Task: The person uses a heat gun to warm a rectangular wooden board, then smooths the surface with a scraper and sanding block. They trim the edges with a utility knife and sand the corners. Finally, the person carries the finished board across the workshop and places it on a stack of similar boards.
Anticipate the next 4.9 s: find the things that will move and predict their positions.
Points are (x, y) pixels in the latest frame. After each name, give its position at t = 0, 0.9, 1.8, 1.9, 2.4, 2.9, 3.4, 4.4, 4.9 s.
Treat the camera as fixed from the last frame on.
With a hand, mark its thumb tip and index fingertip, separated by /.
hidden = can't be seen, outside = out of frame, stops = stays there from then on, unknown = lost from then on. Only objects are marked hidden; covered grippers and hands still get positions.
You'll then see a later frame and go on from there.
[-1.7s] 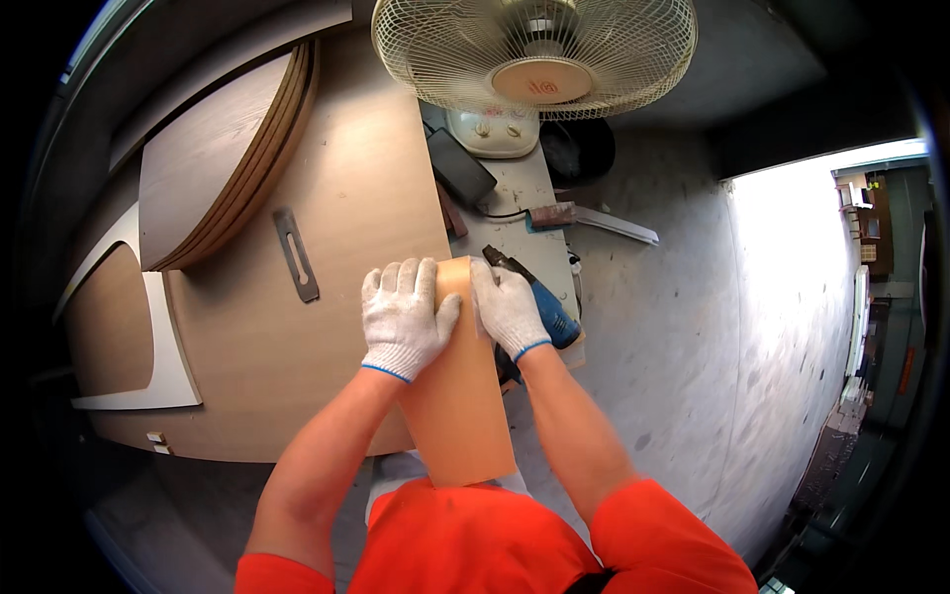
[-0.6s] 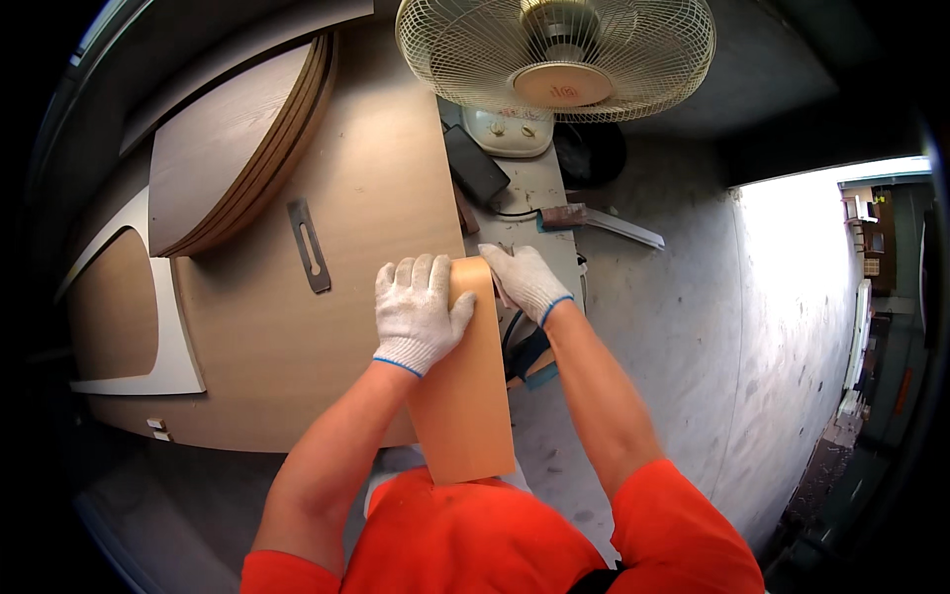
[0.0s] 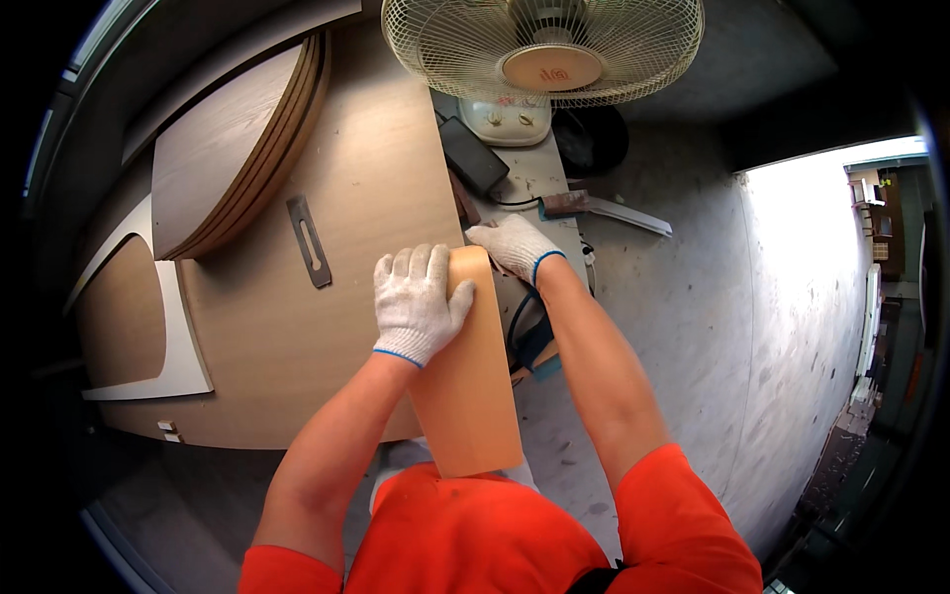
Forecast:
tan wooden board with a curved end: (465, 367) (470, 365) (465, 366) (465, 365) (470, 367) (463, 373) (515, 412) outside outside
flat metal scraper blade: (496, 264) (512, 371) (518, 407) (518, 408) (513, 381) (488, 280) hidden hidden hidden
left hand: (462, 286)/(442, 254) (452, 275)/(433, 245) (447, 269)/(423, 241) (447, 271)/(424, 242) (450, 272)/(429, 244) (434, 260)/(425, 243) (513, 429)/(511, 402) outside outside
right hand: (473, 230)/(481, 255) (505, 362)/(509, 378) (512, 408)/(513, 415) (514, 416)/(516, 422) (506, 386)/(507, 393) (500, 344)/(526, 328) (559, 467)/(541, 465) outside outside

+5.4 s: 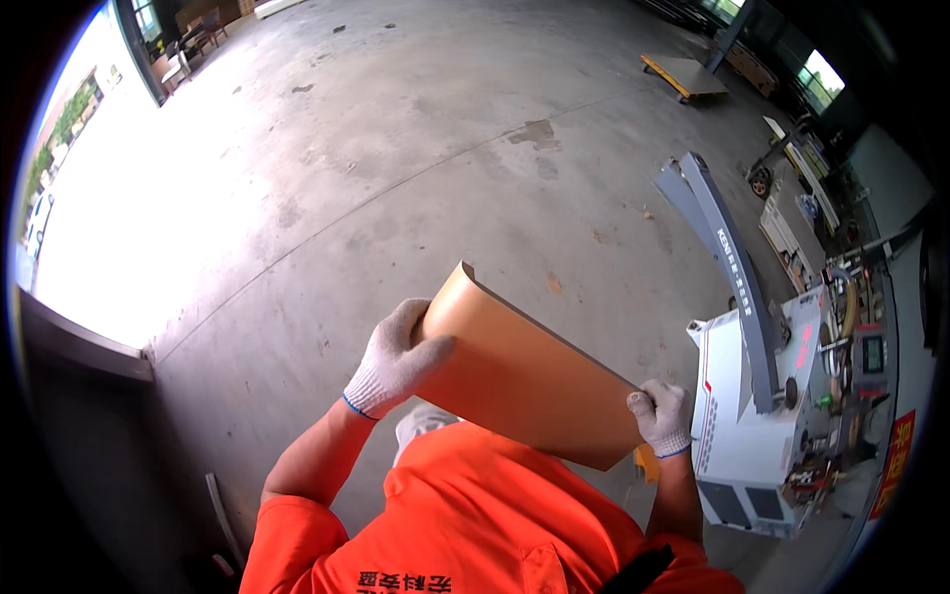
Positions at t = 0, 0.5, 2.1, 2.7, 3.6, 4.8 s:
tan wooden board with a curved end: (522, 374) (522, 134) (604, 19) (626, 1) outside (680, 9)
left hand: (449, 342)/(440, 314) (457, 117)/(463, 128) outside/(587, 1) (624, 3)/(625, 4) outside (675, 5)/(674, 7)
right hand: (627, 395)/(642, 405) (606, 136)/(638, 149) (631, 43)/(634, 49) outside/(633, 2) (651, 2)/(651, 3) (682, 10)/(683, 13)

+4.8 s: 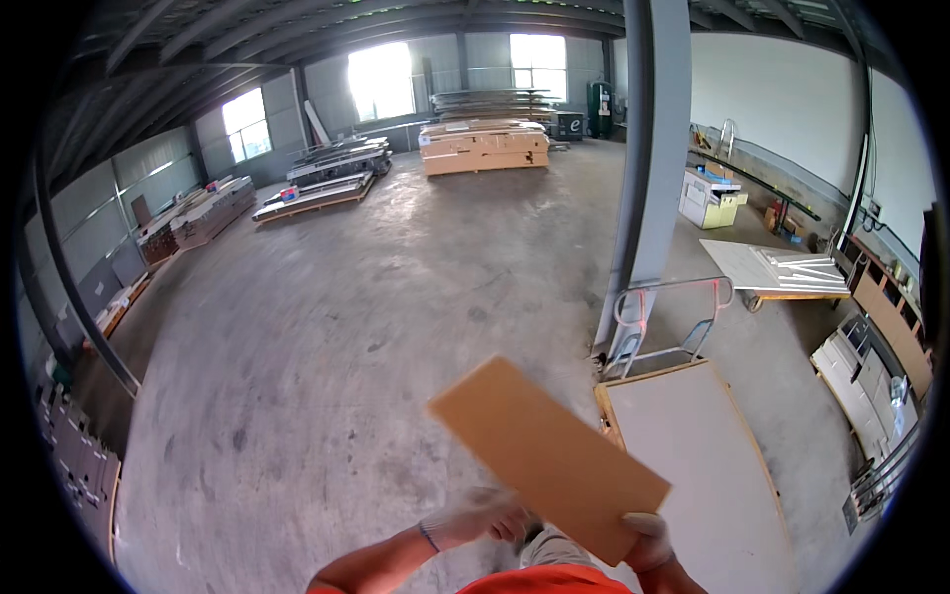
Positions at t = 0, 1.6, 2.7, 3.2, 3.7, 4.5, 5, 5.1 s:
tan wooden board with a curved end: (546, 456) (536, 183) (500, 145) (495, 132) (481, 123) (490, 121) (470, 117) (467, 118)
right hand: (628, 520)/(611, 485) (543, 180)/(545, 184) (511, 141)/(510, 144) (505, 130)/(504, 132) (492, 120)/(491, 122) (499, 116)/(498, 117) (472, 114)/(471, 112) (469, 115)/(468, 114)

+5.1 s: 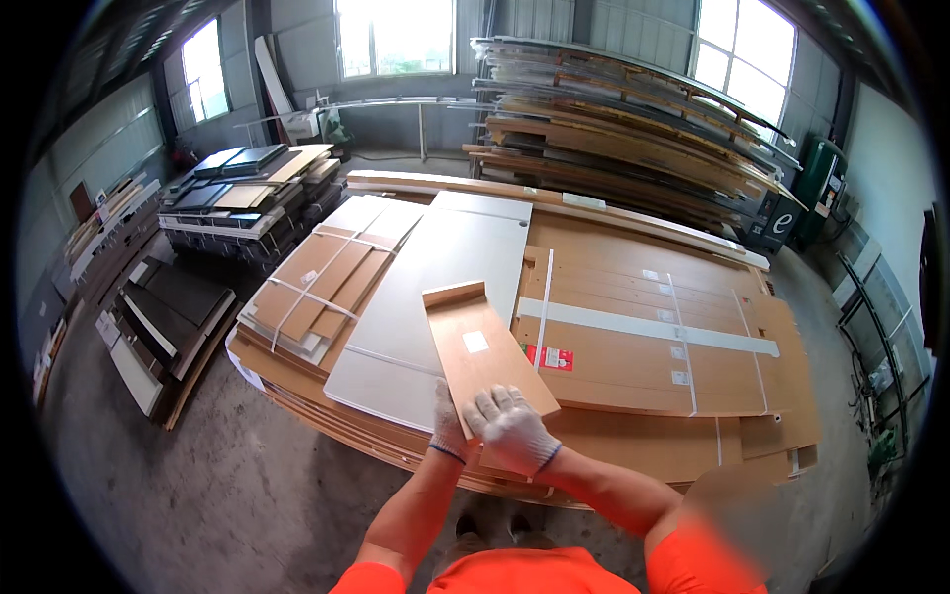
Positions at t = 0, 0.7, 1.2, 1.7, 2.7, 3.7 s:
tan wooden board with a curved end: (484, 356) (476, 287) (476, 287) (474, 291) (598, 239) hidden
left hand: (442, 373)/(479, 362) (393, 510)/(413, 511) (408, 471)/(421, 472) (435, 372)/(440, 382) (391, 444)/(395, 443) unknown
right hand: (481, 425)/(473, 402) (429, 386)/(429, 382) (495, 293)/(507, 271) (496, 249)/(495, 249) (660, 248)/(663, 252) outside

